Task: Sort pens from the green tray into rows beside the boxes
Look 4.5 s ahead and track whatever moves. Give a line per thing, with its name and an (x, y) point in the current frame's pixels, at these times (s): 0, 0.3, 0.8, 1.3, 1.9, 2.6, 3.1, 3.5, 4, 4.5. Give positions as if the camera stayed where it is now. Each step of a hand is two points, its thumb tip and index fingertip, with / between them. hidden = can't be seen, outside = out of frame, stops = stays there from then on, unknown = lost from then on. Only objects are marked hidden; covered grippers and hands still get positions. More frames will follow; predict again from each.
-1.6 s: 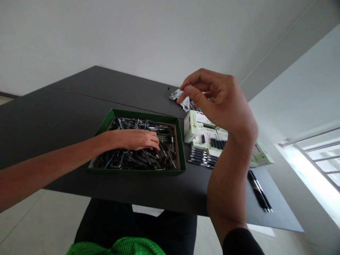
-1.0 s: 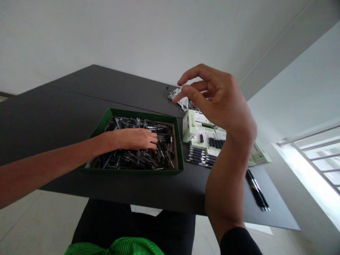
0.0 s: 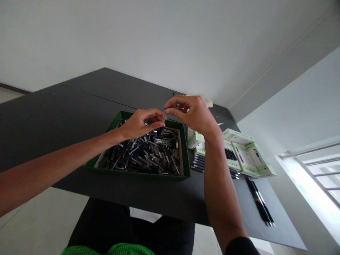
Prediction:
clear pen barrel with black grip: (164, 120) (163, 119) (163, 119) (157, 116) (163, 105) (222, 150) (213, 148) stops
left hand: (166, 126)/(164, 122) (166, 125)/(164, 122) (166, 125)/(163, 122) (163, 118)/(154, 114) (151, 102)/(153, 106) (153, 103)/(155, 108) (151, 102)/(154, 108) (150, 101)/(153, 107) (148, 99)/(152, 104) (148, 99)/(152, 106)
right hand: (166, 110)/(165, 111) (165, 112)/(163, 114) (165, 115)/(161, 115) (153, 126)/(158, 126) (162, 111)/(160, 111) (224, 149)/(222, 150) (214, 146)/(214, 146) (211, 145)/(210, 145) (211, 145)/(210, 144) (213, 145)/(213, 144)

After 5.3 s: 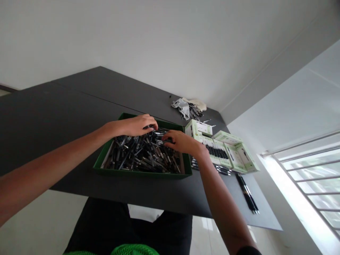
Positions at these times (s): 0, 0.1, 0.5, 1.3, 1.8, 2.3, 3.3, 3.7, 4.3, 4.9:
left hand: (153, 131)/(155, 132) (151, 131)/(153, 134) (149, 134)/(151, 136) (152, 130)/(151, 130) (148, 126)/(150, 127) (148, 125)/(148, 126) (149, 137)/(150, 138) (154, 129)/(150, 132) (153, 134)/(146, 140) (152, 124)/(142, 136)
right hand: (165, 143)/(161, 140) (162, 142)/(158, 139) (158, 144)/(156, 143) (160, 137)/(154, 139) (159, 125)/(152, 129) (161, 128)/(153, 132) (164, 128)/(156, 131) (162, 132)/(157, 135) (163, 135)/(157, 137) (151, 139)/(147, 142)

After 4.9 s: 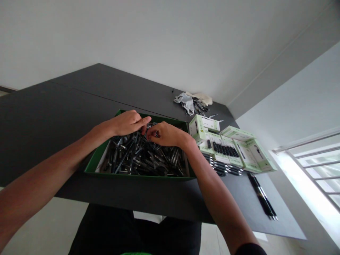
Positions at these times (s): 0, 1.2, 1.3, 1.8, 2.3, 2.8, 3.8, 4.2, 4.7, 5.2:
clear pen barrel with black grip: hidden hidden hidden hidden hidden (150, 138) (154, 109) (153, 109) (149, 109) (153, 115)
left hand: (151, 121)/(142, 135) (149, 125)/(139, 136) (149, 125)/(140, 137) (149, 125)/(140, 137) (151, 125)/(140, 137) (152, 123)/(141, 136) (149, 109)/(148, 116) (152, 116)/(151, 115) (151, 118)/(149, 117) (153, 124)/(152, 122)
right hand: (152, 138)/(147, 141) (155, 158)/(157, 146) (155, 157)/(157, 148) (152, 163)/(152, 155) (150, 150)/(147, 142) (148, 136)/(150, 137) (152, 124)/(149, 134) (161, 133)/(162, 137) (157, 147)/(163, 143) (154, 144)/(157, 146)

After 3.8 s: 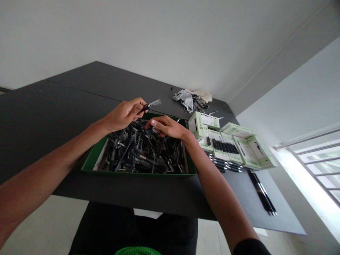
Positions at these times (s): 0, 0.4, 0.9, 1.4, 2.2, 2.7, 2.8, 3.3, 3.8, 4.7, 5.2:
clear pen barrel with black grip: (151, 106) (150, 106) (146, 105) (150, 112) (149, 113) (150, 113) (150, 113) (149, 112) (150, 114) stops
left hand: (146, 106)/(145, 113) (148, 112)/(148, 112) (148, 115)/(146, 113) (150, 121)/(149, 119) (148, 121)/(147, 121) (149, 123)/(148, 121) (148, 123)/(148, 122) (148, 123)/(147, 122) (149, 124)/(148, 123) stops
right hand: (149, 121)/(147, 131) (159, 130)/(160, 135) (156, 145)/(161, 141) (153, 142)/(156, 143) (162, 136)/(158, 136) (161, 138)/(160, 138) (163, 138)/(162, 138) (164, 137)/(160, 134) (163, 138)/(160, 137) stops

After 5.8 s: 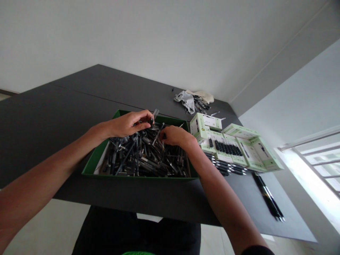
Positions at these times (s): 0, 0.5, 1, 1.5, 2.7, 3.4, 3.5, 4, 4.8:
clear pen barrel with black grip: (154, 117) (150, 119) (150, 120) (140, 111) (145, 112) (145, 113) (145, 112) (150, 115) (148, 121)
left hand: (152, 127)/(152, 124) (151, 127)/(151, 124) (149, 130)/(148, 129) (151, 122)/(141, 119) (147, 117)/(142, 125) (147, 117)/(143, 126) (147, 116)/(142, 125) (152, 123)/(150, 127) (152, 129)/(151, 123)
right hand: (164, 141)/(161, 140) (164, 141)/(161, 140) (164, 141)/(161, 140) (164, 140)/(161, 140) (164, 142)/(160, 140) (165, 139)/(162, 139) (165, 135)/(162, 136) (165, 124)/(162, 123) (166, 126)/(161, 128)

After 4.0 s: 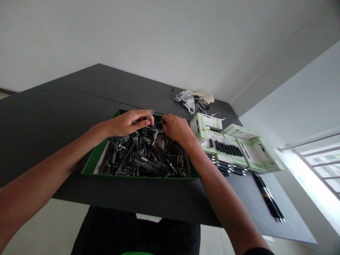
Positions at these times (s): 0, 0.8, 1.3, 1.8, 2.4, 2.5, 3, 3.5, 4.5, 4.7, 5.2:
clear pen barrel with black grip: (150, 115) (148, 121) (150, 130) (149, 129) (148, 129) (148, 129) (148, 129) (148, 129) (145, 118) stops
left hand: (152, 123)/(150, 127) (153, 129)/(152, 123) (153, 137)/(150, 132) (152, 138)/(150, 134) (152, 138)/(150, 135) (152, 138)/(150, 135) (152, 138)/(150, 135) (152, 138)/(150, 135) (150, 116)/(146, 117) stops
right hand: (165, 124)/(162, 123) (166, 126)/(162, 128) (164, 127)/(162, 130) (152, 122)/(163, 129) (160, 122)/(162, 128) (161, 121)/(160, 126) (165, 115)/(160, 119) (158, 115)/(153, 118) (151, 139)/(147, 140) (150, 146)/(145, 148) (152, 144)/(146, 145)

